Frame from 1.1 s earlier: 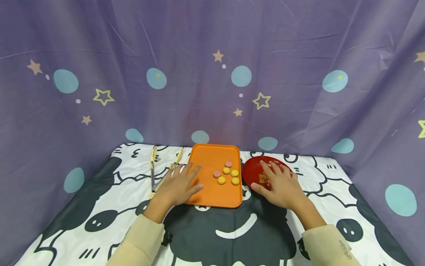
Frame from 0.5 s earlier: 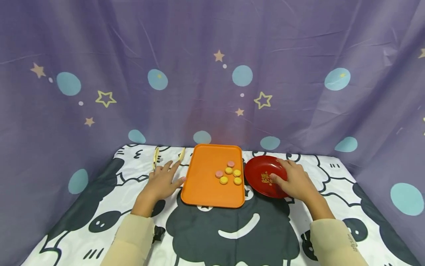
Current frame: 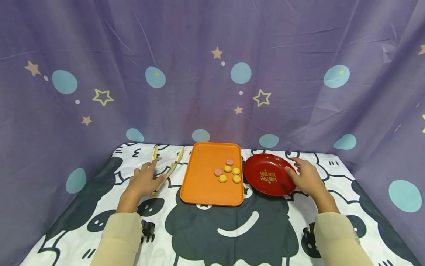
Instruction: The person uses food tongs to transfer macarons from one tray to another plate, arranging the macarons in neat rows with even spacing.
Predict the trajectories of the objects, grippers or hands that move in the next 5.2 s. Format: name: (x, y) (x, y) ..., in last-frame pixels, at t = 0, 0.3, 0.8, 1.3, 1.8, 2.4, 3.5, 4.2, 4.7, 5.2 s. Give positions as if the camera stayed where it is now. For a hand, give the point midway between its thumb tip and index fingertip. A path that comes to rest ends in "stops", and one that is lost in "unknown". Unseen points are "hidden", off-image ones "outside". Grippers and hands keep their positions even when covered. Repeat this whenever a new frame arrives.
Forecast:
cream food tongs: (163, 169) (163, 169) (163, 168) (164, 168) (164, 166) (164, 165) (167, 159) (177, 160) (184, 166) (186, 172)
left hand: (157, 167) (151, 167) (154, 171) (158, 174) (158, 174) (158, 173) (159, 163) (169, 160) (177, 167) (178, 173)
right hand: (283, 164) (290, 163) (292, 166) (291, 172) stops

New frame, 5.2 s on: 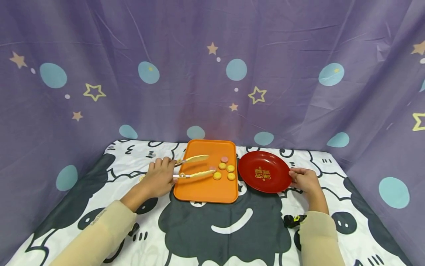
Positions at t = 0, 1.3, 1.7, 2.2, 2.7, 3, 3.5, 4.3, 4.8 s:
cream food tongs: (181, 169) (183, 170) (183, 170) (184, 171) (184, 171) (183, 170) (184, 164) (202, 156) (215, 157)
pink macaron: (212, 169) (212, 169) (212, 169) (212, 169) (213, 169) (213, 168) (213, 162) (232, 156) (245, 158)
left hand: (172, 170) (175, 171) (175, 171) (175, 171) (175, 171) (175, 170) (175, 165) (193, 156) (207, 156)

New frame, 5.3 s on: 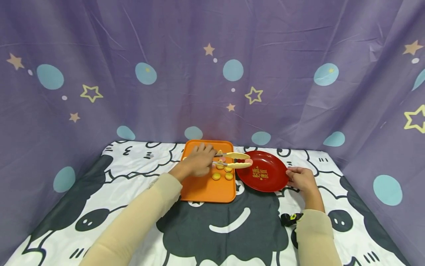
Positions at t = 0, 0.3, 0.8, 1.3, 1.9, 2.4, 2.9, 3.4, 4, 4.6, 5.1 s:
cream food tongs: (220, 159) (222, 159) (220, 158) (210, 156) (202, 161) (194, 168) (188, 173) stops
left hand: (211, 158) (212, 158) (211, 158) (203, 156) (195, 162) (186, 169) (180, 173) stops

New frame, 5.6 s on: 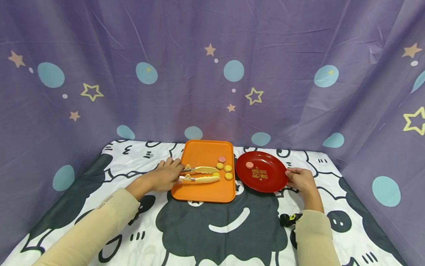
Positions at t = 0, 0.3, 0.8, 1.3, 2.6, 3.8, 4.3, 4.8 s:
cream food tongs: (188, 173) (188, 173) (188, 171) (192, 166) (219, 158) (236, 159) stops
yellow macaron: (216, 175) (216, 175) (216, 172) (220, 166) (247, 160) (262, 162) stops
left hand: (179, 175) (179, 174) (180, 173) (184, 167) (210, 159) (227, 162) stops

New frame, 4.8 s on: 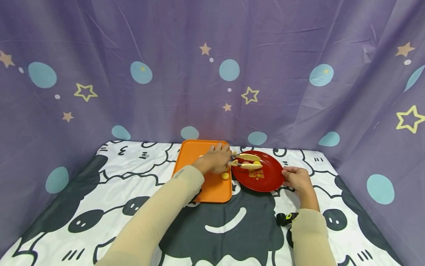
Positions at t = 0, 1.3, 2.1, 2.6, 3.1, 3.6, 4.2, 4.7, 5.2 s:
cream food tongs: (234, 159) (218, 153) (197, 157) (191, 162) stops
left hand: (224, 163) (211, 155) (190, 159) (183, 163) stops

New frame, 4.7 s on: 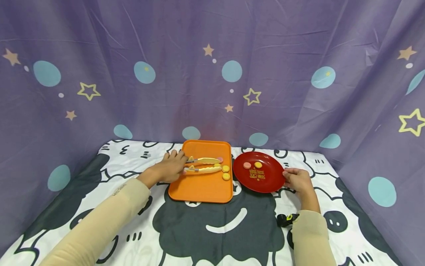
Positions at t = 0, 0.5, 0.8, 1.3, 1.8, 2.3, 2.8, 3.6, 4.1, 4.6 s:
cream food tongs: (191, 163) (191, 164) (191, 163) (192, 160) (197, 158) (206, 155) (219, 154) (234, 156) (238, 159) (243, 160)
yellow macaron: (217, 166) (217, 165) (217, 164) (219, 161) (223, 158) (234, 156) (246, 156) (260, 158) (265, 159) (267, 163)
left hand: (183, 166) (183, 165) (183, 165) (184, 162) (189, 159) (198, 156) (209, 157) (226, 158) (229, 161) (234, 163)

